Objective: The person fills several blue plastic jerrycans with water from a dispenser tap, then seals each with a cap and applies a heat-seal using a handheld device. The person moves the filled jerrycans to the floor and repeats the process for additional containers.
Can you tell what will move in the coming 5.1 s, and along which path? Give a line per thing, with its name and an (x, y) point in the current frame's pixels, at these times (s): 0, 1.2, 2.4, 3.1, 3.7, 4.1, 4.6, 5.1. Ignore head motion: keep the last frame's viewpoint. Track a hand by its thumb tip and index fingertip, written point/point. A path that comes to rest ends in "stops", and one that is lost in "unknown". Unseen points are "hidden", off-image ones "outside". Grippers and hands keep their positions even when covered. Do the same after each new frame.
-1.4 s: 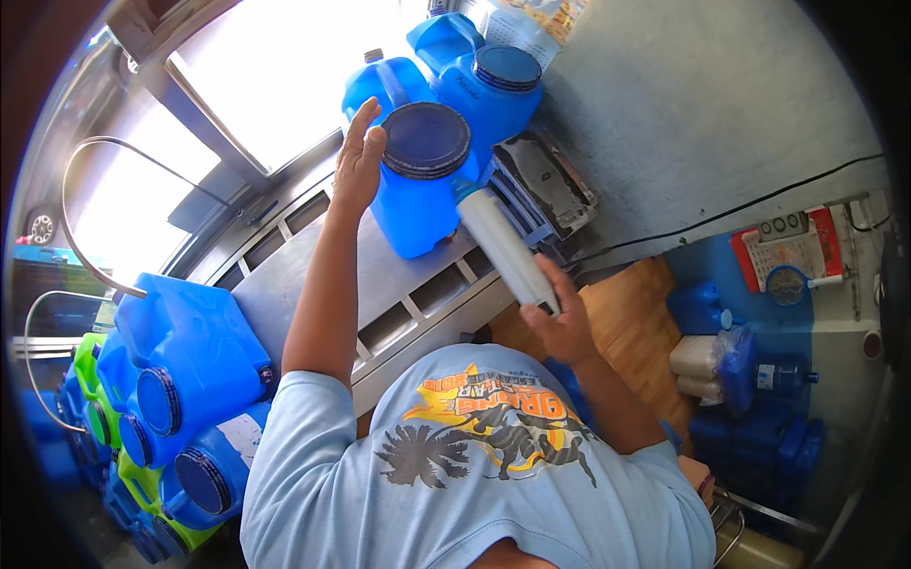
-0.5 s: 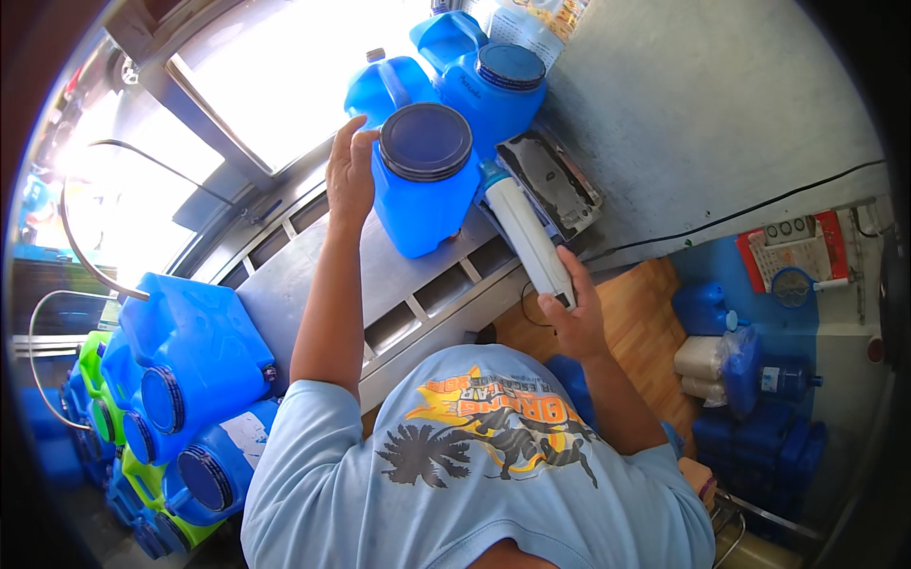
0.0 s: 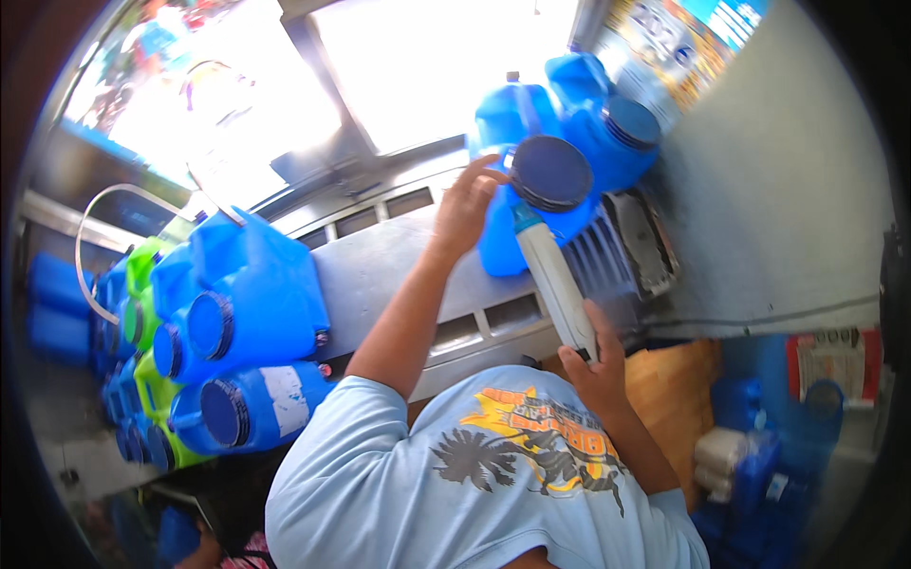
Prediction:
white handheld heat gun: (555, 284) (667, 244) stops
blue jerrycan with dark lid: (527, 185) (533, 180) (525, 165) (523, 171) (525, 180) (525, 180) (529, 175) (521, 170)
left hand: (496, 175)/(495, 156) (531, 211)/(511, 140) (566, 236)/(520, 166) (562, 228)/(526, 158) (512, 190)/(474, 139) (500, 171)/(444, 128) (535, 217)/(511, 137) (519, 217)/(513, 147)
right hand: (567, 351)/(587, 304) (683, 259)/(694, 249) (557, 160)/(552, 143) (548, 160)/(540, 145) (584, 165)/(584, 160) (601, 154)/(593, 152) (579, 156)/(564, 144) (532, 205)/(558, 153)

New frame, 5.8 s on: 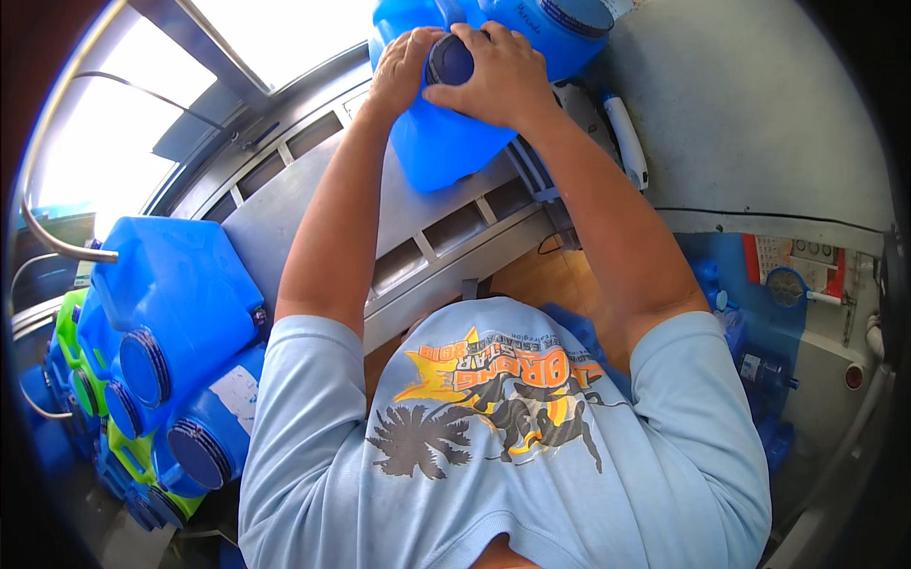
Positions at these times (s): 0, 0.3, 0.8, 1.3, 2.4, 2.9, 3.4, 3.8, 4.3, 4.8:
blue jerrycan with dark lid: (444, 102) (439, 139) (456, 181) (466, 266) (461, 262) (433, 263) (457, 368) (456, 444) (417, 448) (400, 428)
left hand: (421, 32)/(444, 34) (402, 37)/(423, 49) (364, 171)/(376, 154) (473, 197)/(457, 163) (434, 164)/(436, 131) (419, 229)/(417, 173) (444, 370)/(412, 331) (430, 448)/(443, 426) (399, 442)/(403, 432) (381, 429)/(391, 416)
right hand: (433, 93)/(460, 25) (405, 109)/(452, 40) (379, 276)/(435, 185) (381, 319)/(427, 230) (392, 307)/(444, 236) (467, 369)/(521, 342) (421, 454)/(432, 451) (391, 479)/(397, 476) (357, 476)/(363, 473) (353, 470)/(357, 467)

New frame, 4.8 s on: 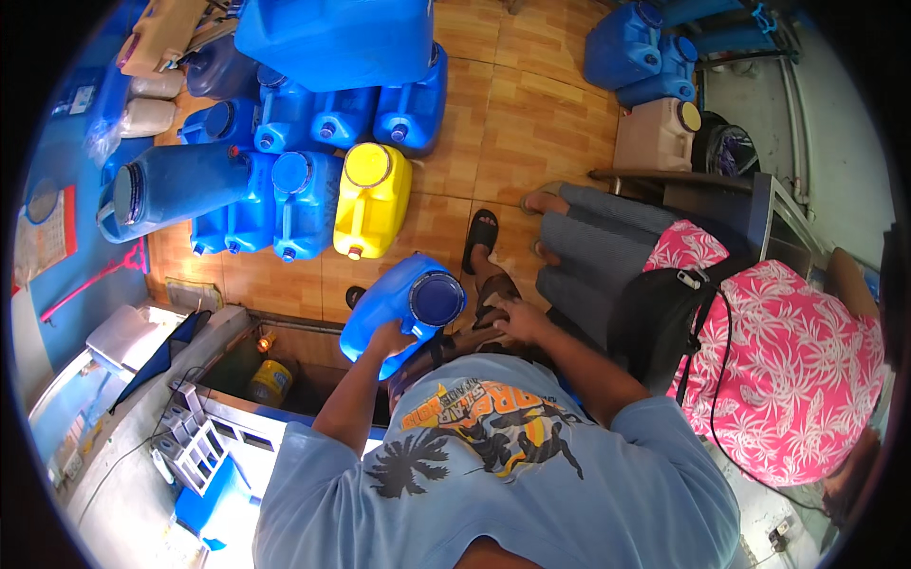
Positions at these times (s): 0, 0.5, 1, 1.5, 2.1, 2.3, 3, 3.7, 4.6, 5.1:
blue jerrycan with dark lid: (401, 313) (435, 235) (469, 157) (474, 154) (479, 145) (488, 119) (455, 8) (434, 3) hidden hidden
blue jerrycan with tape strip: (339, 40) (339, 40) (339, 40) (339, 40) (339, 40) (339, 40) (339, 40) (339, 40) (339, 40) (342, 17)
left hand: (415, 340)/(402, 326) (447, 251)/(429, 245) (455, 163)/(448, 155) (421, 125)/(387, 102) (413, 105)/(390, 103) (416, 105)/(392, 102) (419, 119)/(397, 123) (425, 112)/(398, 113) (327, 327)/(317, 316) (321, 378)/(317, 377)
right hand: (496, 325)/(500, 304) (466, 279)/(471, 267) (470, 155)/(480, 115) (463, 174)/(498, 157) (466, 169)/(484, 165) (482, 135)/(497, 132) (445, 6)/(463, 6) (422, 22)/(442, 13) (459, 188)/(474, 178) outside

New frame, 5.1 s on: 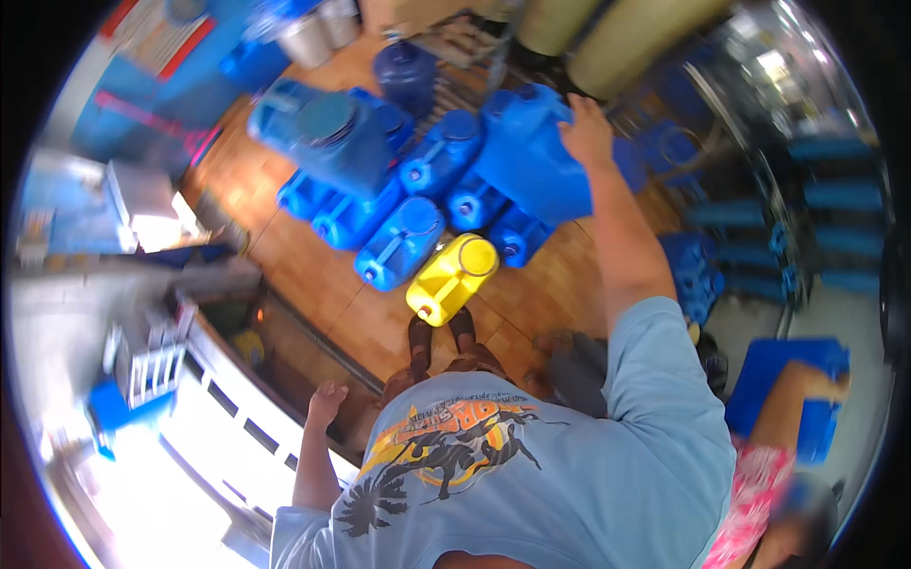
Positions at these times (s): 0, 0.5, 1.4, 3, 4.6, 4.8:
blue jerrycan with tape strip: (548, 154) (510, 189) (231, 474) (260, 558) stops
round blue screw cap: (626, 164) (593, 196) (230, 415) (275, 530) (247, 467) (247, 467)
left hand: (344, 390)/(332, 385) (341, 418)/(322, 413) (195, 541)/(193, 540) (262, 542)/outside (259, 546)/outside (258, 550)/outside
right hand: (562, 121)/(574, 95) (519, 168)/(510, 139) (208, 501)/(191, 488) (230, 563)/(224, 557) (244, 497)/(239, 493) (248, 513)/(246, 500)

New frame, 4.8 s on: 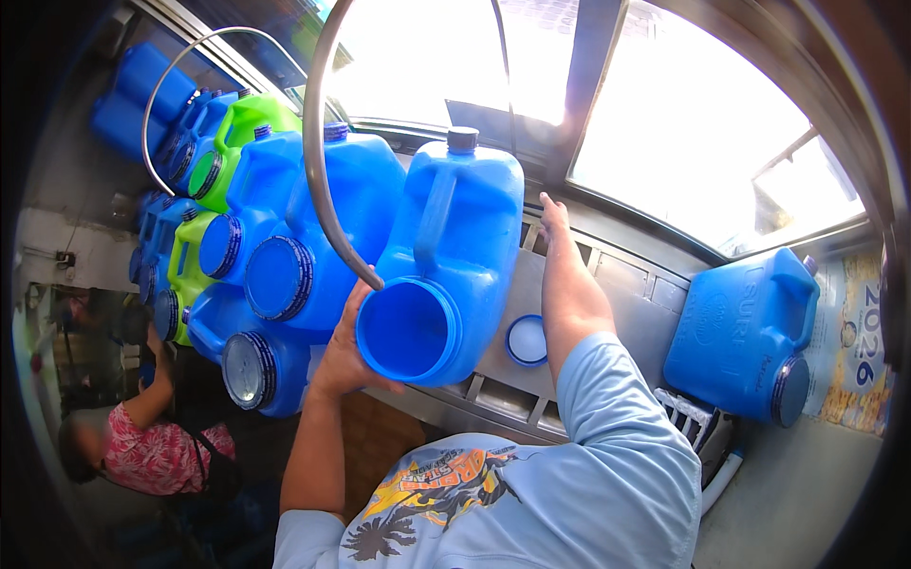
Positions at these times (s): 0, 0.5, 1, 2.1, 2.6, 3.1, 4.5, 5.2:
blue jerrycan with tape strip: (448, 259) (448, 248) (452, 246) (448, 284) (448, 284) (448, 284) (458, 269) (464, 270)
left hand: (401, 401)/(374, 282) (402, 389)/(373, 272) (406, 377)/(375, 265) (316, 240)/(291, 206) (317, 235)/(296, 200) (316, 248)/(289, 207) (450, 344)/(351, 271) (459, 351)/(359, 265)
right hand: (541, 192)/(554, 200) (536, 179)/(540, 187) (526, 292)/(536, 280) (226, 532)/(206, 465) (227, 536)/(212, 485) unknown

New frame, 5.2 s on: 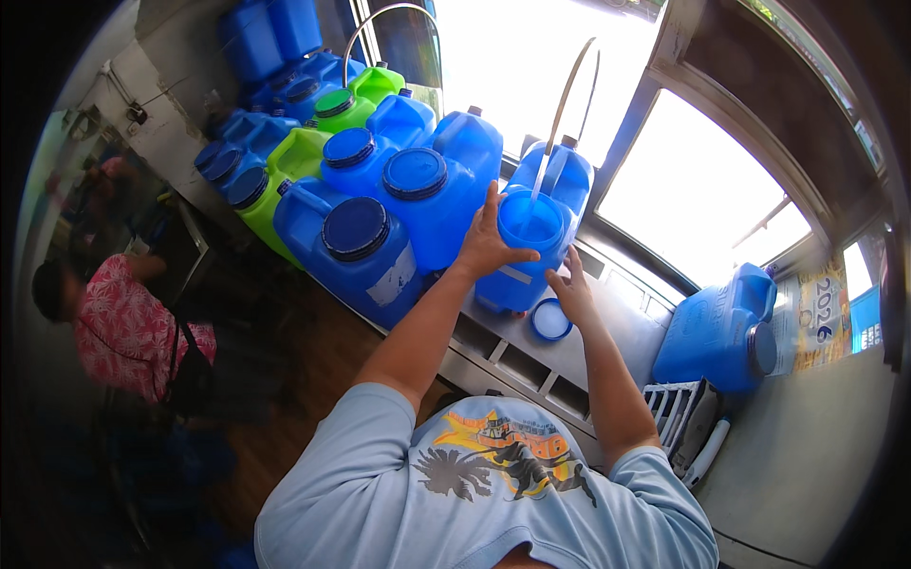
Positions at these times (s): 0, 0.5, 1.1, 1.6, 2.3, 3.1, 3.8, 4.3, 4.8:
left hand: (534, 260)/(488, 181) (536, 261)/(494, 185) (536, 255)/(495, 182) (510, 230)/(465, 184) (431, 413)/(414, 383) (507, 411)/(502, 382) (610, 428)/(619, 397) (621, 436)/(635, 410) (637, 492)/(655, 491)
right hand: (545, 276)/(566, 254) (523, 478)/(525, 475) (529, 470)/(530, 463) (603, 477)/(607, 473) (642, 485)/(647, 483) (642, 469)/(652, 465) (639, 469)/(646, 466) (655, 472)/(656, 470) (653, 486)/(651, 478)

